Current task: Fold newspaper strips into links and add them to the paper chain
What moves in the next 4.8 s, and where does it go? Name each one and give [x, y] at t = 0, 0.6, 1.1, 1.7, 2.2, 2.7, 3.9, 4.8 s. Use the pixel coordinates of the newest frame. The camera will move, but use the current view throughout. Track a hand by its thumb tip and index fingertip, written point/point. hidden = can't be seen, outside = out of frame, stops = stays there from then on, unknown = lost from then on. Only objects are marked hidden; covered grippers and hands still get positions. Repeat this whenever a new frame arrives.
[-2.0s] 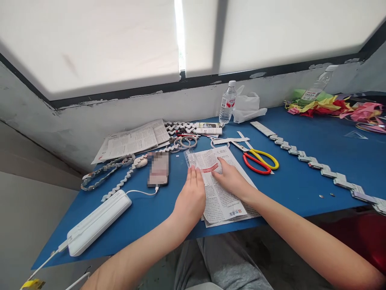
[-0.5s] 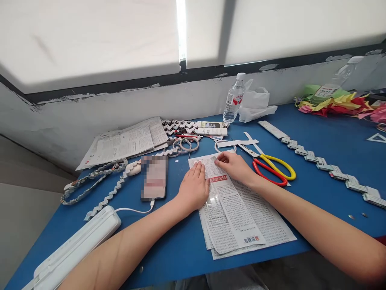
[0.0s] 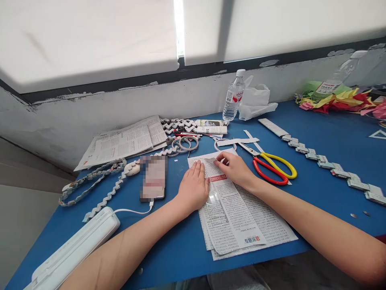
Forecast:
newspaper strip: [232, 203] [235, 206] [232, 202] [233, 201] [236, 201] [235, 201] [227, 197] outside
left hand: [209, 178]/[204, 165] [209, 178]/[205, 166] [208, 181]/[206, 166] [215, 200]/[209, 178] [229, 229]/[219, 197] [228, 229]/[218, 197] [227, 231]/[221, 196] [225, 230]/[217, 199]
right hand: [216, 162]/[216, 164] [211, 169]/[211, 169] [217, 183]/[215, 181] [224, 182]/[227, 186] [225, 182]/[231, 186] [225, 182]/[230, 186] [230, 199]/[227, 198] outside

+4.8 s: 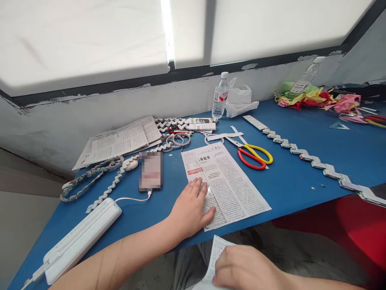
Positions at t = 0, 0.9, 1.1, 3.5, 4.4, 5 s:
newspaper strip: [216, 256] hidden hidden [209, 175] [199, 186] [204, 184]
clear plastic stencil ruler: [209, 195] [196, 218] [188, 187] [224, 149] stops
left hand: [214, 209]/[207, 185] [188, 222]/[196, 197] [192, 200]/[196, 179] [185, 169]/[186, 169] [183, 182]/[188, 183] [182, 189]/[185, 188]
right hand: outside [202, 176]/[204, 163] [207, 180]/[203, 194] [211, 165]/[208, 157] [195, 177]/[193, 181] [210, 175]/[206, 178]

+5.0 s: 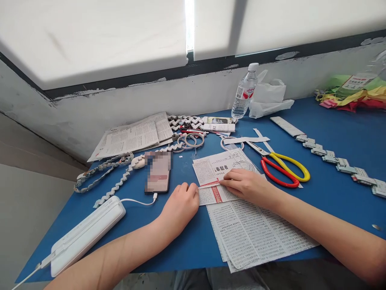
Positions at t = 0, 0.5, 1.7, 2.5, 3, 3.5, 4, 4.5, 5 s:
newspaper strip: [216, 194] [223, 192] [231, 191] [222, 194] [216, 199] [214, 201] [216, 199] stops
left hand: [190, 196]/[194, 195] [197, 191]/[200, 188] [198, 197]/[206, 188] [218, 219]/[204, 188] [207, 190]/[207, 191] [205, 194]/[203, 196] [190, 204]/[198, 203] [182, 212]/[192, 203] [178, 218]/[188, 208]
right hand: [225, 186]/[219, 187] [238, 183]/[232, 182] [267, 181]/[251, 177] [225, 181]/[224, 183] [221, 186]/[219, 188] [218, 189]/[213, 190] [230, 186]/[222, 189] [246, 182]/[239, 183] [256, 183]/[243, 184]

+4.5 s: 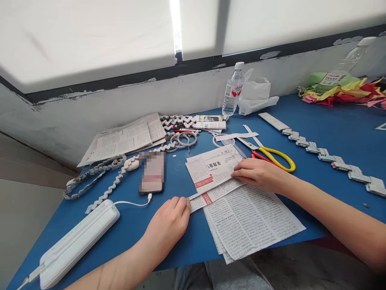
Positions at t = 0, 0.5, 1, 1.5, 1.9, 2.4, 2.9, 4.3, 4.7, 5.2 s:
left hand: [177, 211]/[187, 202] [173, 216]/[183, 206] [172, 215]/[182, 204] [188, 205]/[183, 213] [200, 196]/[198, 193] [199, 194]/[196, 194] [199, 194]/[198, 196] [174, 212]/[182, 206] [189, 199]/[186, 202] [181, 202]/[184, 204]
right hand: [237, 176]/[231, 178] [247, 177]/[235, 179] [251, 172]/[240, 173] [247, 173]/[238, 171] [229, 177]/[223, 180] [245, 175]/[232, 178] [214, 185]/[211, 186] [244, 176]/[235, 178] [224, 179]/[223, 181] [231, 184]/[226, 186]

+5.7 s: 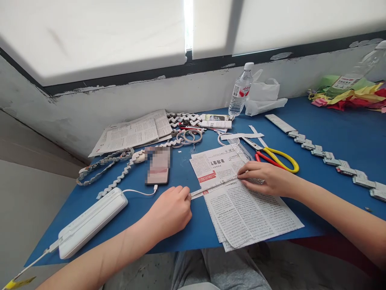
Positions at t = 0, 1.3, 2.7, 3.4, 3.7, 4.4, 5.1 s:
newspaper strip: [211, 187] [215, 188] [220, 186] [210, 190] [212, 179] [202, 177] [205, 189]
left hand: [188, 204]/[186, 206] [185, 217]/[192, 205] [222, 233]/[195, 195] [192, 206]/[184, 201] [211, 188]/[209, 191] [210, 175]/[212, 181] [217, 172]/[206, 182]
right hand: [243, 181]/[236, 182] [256, 183]/[239, 182] [253, 192]/[241, 173] [224, 185]/[222, 186] [219, 179]/[221, 184] [207, 172]/[208, 176] [211, 178]/[207, 181]

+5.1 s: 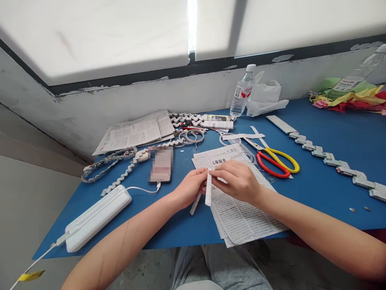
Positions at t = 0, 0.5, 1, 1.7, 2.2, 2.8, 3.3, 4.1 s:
newspaper strip: [208, 186] [199, 190] [203, 193] [209, 185] [208, 183] [214, 173] stops
left hand: [220, 170]/[209, 180] [211, 166]/[207, 178] [215, 167]/[208, 186] [224, 186]/[222, 199] [220, 185]/[212, 193] [221, 175]/[220, 184] [216, 178]/[220, 185] [217, 177]/[219, 185]
right hand: [213, 176]/[210, 179] [208, 185]/[203, 185] [206, 178]/[209, 172] [215, 171]/[214, 167] [217, 171]/[217, 166] [217, 170]/[219, 166] [215, 171]/[216, 176] [217, 166]/[217, 170]

